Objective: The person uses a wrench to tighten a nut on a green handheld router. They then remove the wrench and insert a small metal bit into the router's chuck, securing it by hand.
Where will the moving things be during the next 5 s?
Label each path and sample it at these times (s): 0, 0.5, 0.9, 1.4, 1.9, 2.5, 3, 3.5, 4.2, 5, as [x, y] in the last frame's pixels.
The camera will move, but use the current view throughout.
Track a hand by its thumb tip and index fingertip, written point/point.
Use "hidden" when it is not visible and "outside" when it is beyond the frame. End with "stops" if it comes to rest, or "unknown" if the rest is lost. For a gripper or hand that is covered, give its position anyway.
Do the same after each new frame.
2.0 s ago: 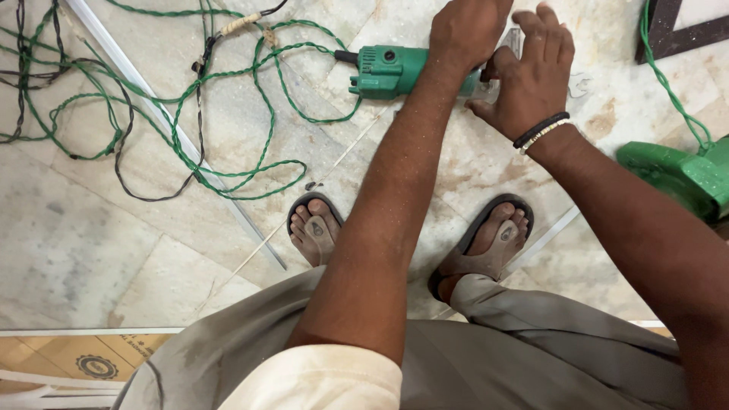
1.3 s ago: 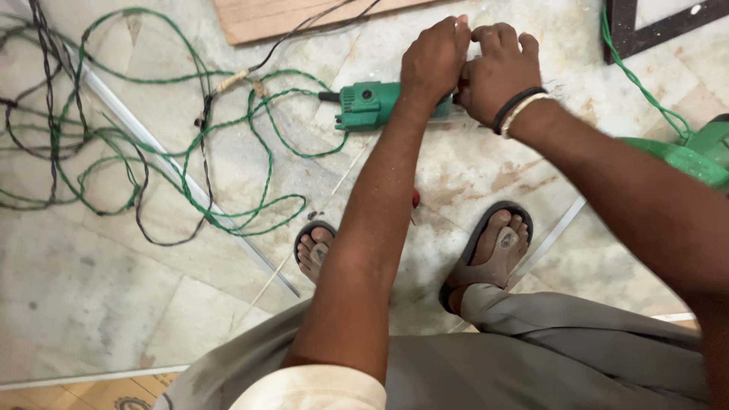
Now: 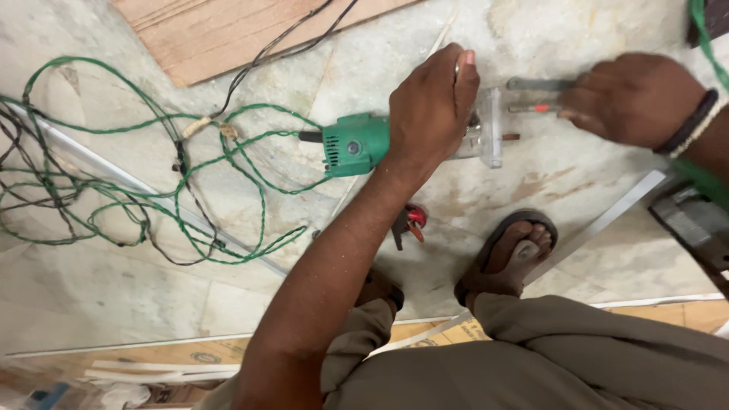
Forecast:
green handheld router: [390, 140] [409, 158] [411, 166] [431, 172] [431, 172] [445, 170] [449, 210] [477, 281] [470, 271] [369, 111]
small flat wrench: [457, 75] [452, 86] [462, 83] [445, 102] [450, 113] [399, 138] stops
thick router bit with orange band: [538, 109] [539, 106] [535, 99] [533, 106] [535, 104] [547, 106] [551, 63] stops
black collet nut: [465, 138] [465, 138] [465, 138] [465, 138] [465, 138] [465, 138] hidden hidden hidden [531, 137]
left hand: [471, 57]/[460, 68] [477, 70]/[458, 91] [489, 70]/[473, 87] [482, 53]/[452, 94] [465, 127]/[453, 127] [453, 207]/[452, 111] [441, 231]/[412, 186] [501, 272]/[468, 263] [473, 300]/[439, 261] [363, 137]/[366, 79]
right hand: [563, 124]/[558, 105] [564, 114]/[565, 97] [562, 110]/[561, 96] [558, 115]/[557, 101] [561, 114]/[561, 103] [576, 115]/[581, 106] [528, 99]/[519, 97] [468, 121]/[423, 141] [476, 160]/[454, 165] [540, 135]/[513, 126]

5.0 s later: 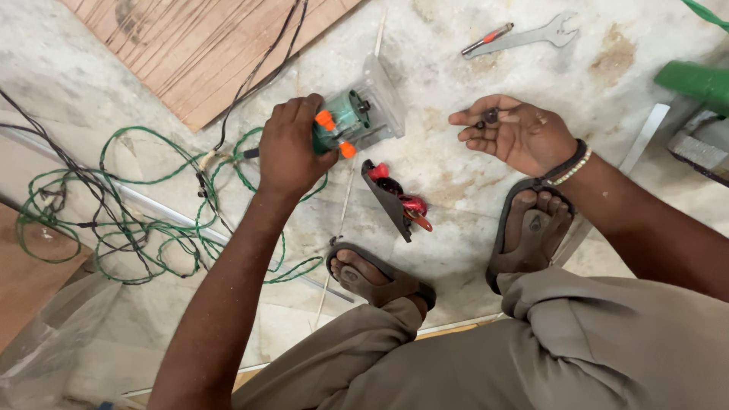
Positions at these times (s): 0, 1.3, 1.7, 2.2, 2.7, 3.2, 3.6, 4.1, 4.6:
thin router bit with orange tip: [466, 130] [466, 130] [466, 130] [466, 130] [466, 130] [462, 130] [453, 176] [445, 192] [447, 203]
black collet nut: [491, 115] [468, 156] [456, 174] [497, 122] [499, 117] [496, 121] stops
small dark collet sleeve: [480, 124] [460, 162] [445, 183] [436, 175] [427, 167] [430, 165] [433, 163] [439, 174] [450, 180]
left hand: [334, 151]/[320, 99] [446, 188]/[446, 160] [446, 196]/[443, 176] [430, 173]/[426, 163] [436, 177]/[427, 162] [433, 173]/[425, 159] [446, 177]/[437, 156] [452, 188]/[446, 169] [468, 200]/[465, 175]
right hand: [502, 112]/[474, 110] [475, 162]/[448, 149] [460, 178]/[435, 166] [493, 132]/[482, 117] [498, 126]/[497, 106] [485, 117]/[487, 112] [479, 160]/[477, 156] [479, 168]/[476, 162] [482, 174]/[472, 173]

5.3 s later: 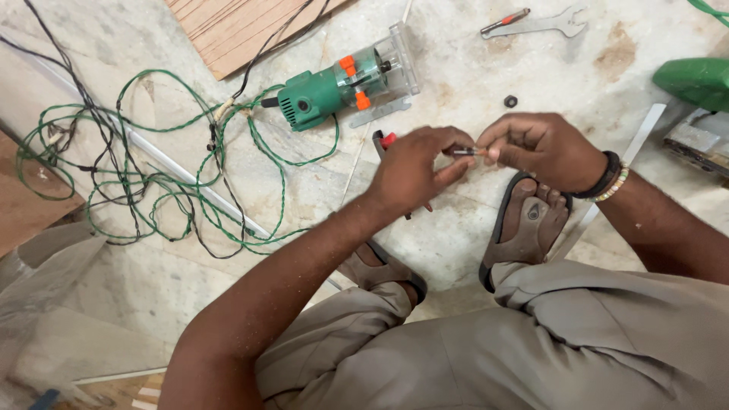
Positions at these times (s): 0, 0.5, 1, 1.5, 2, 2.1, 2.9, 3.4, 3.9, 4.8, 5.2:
thin router bit with orange tip: [469, 151] [461, 183] [540, 107] [539, 110] [541, 101] [539, 102] [542, 100] [542, 105] [552, 94] [545, 97] [535, 102]
black collet nut: [510, 101] [510, 101] [517, 98] [509, 97] [512, 101] [513, 107] [516, 89] [493, 110] [483, 100] [496, 94] [516, 90]
small dark collet sleeve: [460, 151] [457, 184] [538, 107] [537, 110] [541, 101] [540, 102] [541, 100] hidden hidden hidden hidden
left hand: [471, 168]/[468, 150] [468, 194]/[462, 176] [508, 125]/[513, 92] [499, 98]/[509, 91] [500, 97]/[518, 93] [501, 102]/[519, 95] [504, 95]/[513, 84] [530, 110]/[528, 101] [521, 99]/[519, 95] [520, 88]/[522, 93] [515, 87]/[520, 91]
right hand: [494, 154]/[482, 149] [475, 182]/[471, 183] [548, 112]/[543, 108] [546, 114]/[542, 109] [546, 108]/[545, 100] [544, 108]/[544, 100] [546, 108]/[547, 98] [536, 111]/[537, 99] [557, 96]/[556, 90] [537, 100]/[533, 94] [529, 107]/[529, 98]

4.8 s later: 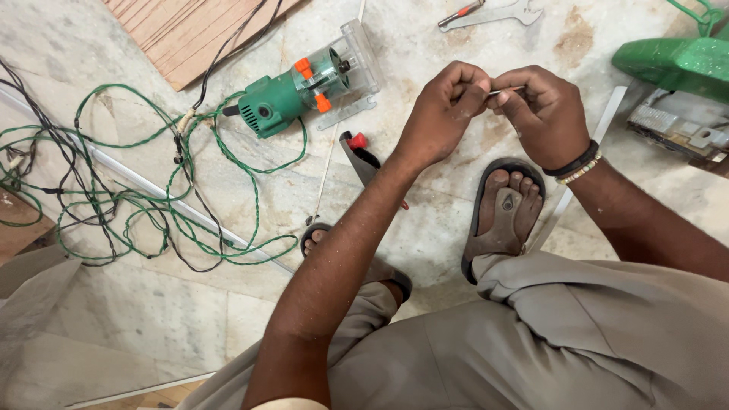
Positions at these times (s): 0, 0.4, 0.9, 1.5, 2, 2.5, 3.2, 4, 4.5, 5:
thin router bit with orange tip: [506, 91] [496, 96] [506, 81] [511, 81] [513, 86] [525, 91] [508, 101] [509, 102] [506, 96] [500, 93]
black collet nut: [459, 91] [477, 86] [501, 79] [499, 80] [510, 86] [507, 95] [510, 101] [511, 101] [508, 96] [508, 93]
left hand: [483, 83]/[486, 88] [478, 83]/[484, 87] [487, 82]/[494, 72] [486, 94]/[489, 72] [499, 97]/[497, 76] [499, 106]/[488, 93] [508, 133]/[506, 84] [515, 123]/[514, 85] [513, 116]/[507, 82] [503, 109]/[497, 85]
right hand: [500, 94]/[496, 88] [493, 101]/[493, 93] [519, 84]/[511, 77] [515, 86]/[517, 77] [526, 85]/[516, 80] [514, 105]/[508, 91] [528, 104]/[511, 102] [533, 87]/[506, 91] [528, 84]/[509, 93] [523, 87]/[513, 88]

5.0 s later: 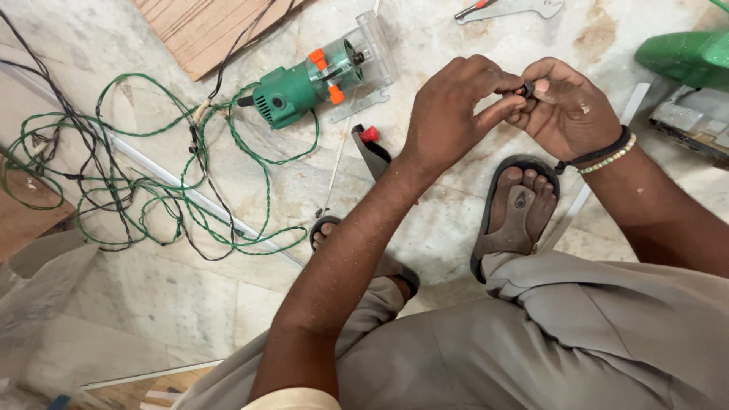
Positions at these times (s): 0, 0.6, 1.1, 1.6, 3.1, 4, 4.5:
thin router bit with orange tip: [518, 90] [516, 88] [508, 88] [454, 56] [404, 48] [393, 60] [392, 63]
black collet nut: [526, 90] [526, 88] [514, 87] [460, 53] [395, 53] [378, 61] [385, 66]
left hand: [521, 106]/[515, 82] [519, 106]/[511, 85] [507, 97]/[501, 79] [379, 69]/[355, 41] [345, 101]/[316, 35] [369, 62]/[352, 28] [374, 75]/[349, 26]
right hand: [542, 85]/[532, 86] [550, 79]/[516, 81] [530, 86]/[501, 72] [471, 52]/[468, 44] [421, 43]/[414, 49] [407, 55]/[401, 53] [409, 53]/[406, 57]

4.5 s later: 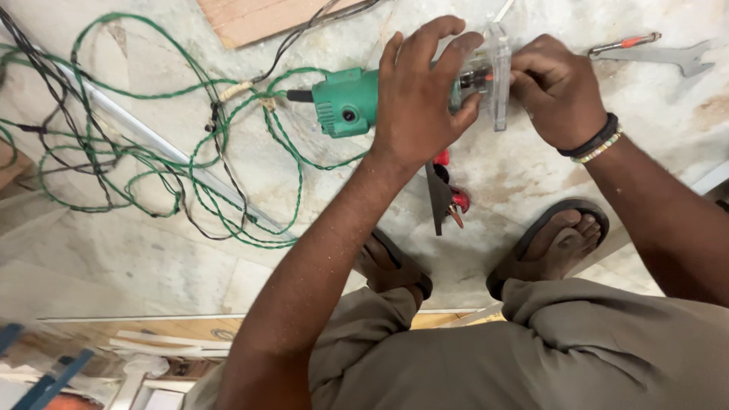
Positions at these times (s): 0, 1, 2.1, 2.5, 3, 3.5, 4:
green handheld router: [404, 95] [430, 100] [430, 100] [430, 100] [430, 100] [422, 98] [467, 146]
thin router bit with orange tip: [487, 77] [618, 120] [587, 124] hidden hidden hidden hidden
black collet nut: [478, 79] [567, 119] [572, 125] [555, 101] [534, 69] [522, 67] hidden
left hand: [475, 97]/[475, 36] [580, 137]/[580, 110] [541, 131]/[553, 116] [551, 133]/[541, 113] [457, 118]/[437, 109] [417, 113]/[418, 41] [462, 168]/[463, 95]
right hand: [515, 73]/[509, 76] [648, 114]/[625, 123] [578, 130]/[584, 117] [553, 148]/[555, 133] [545, 73]/[538, 63] [530, 73]/[522, 64] [585, 132]/[594, 116]

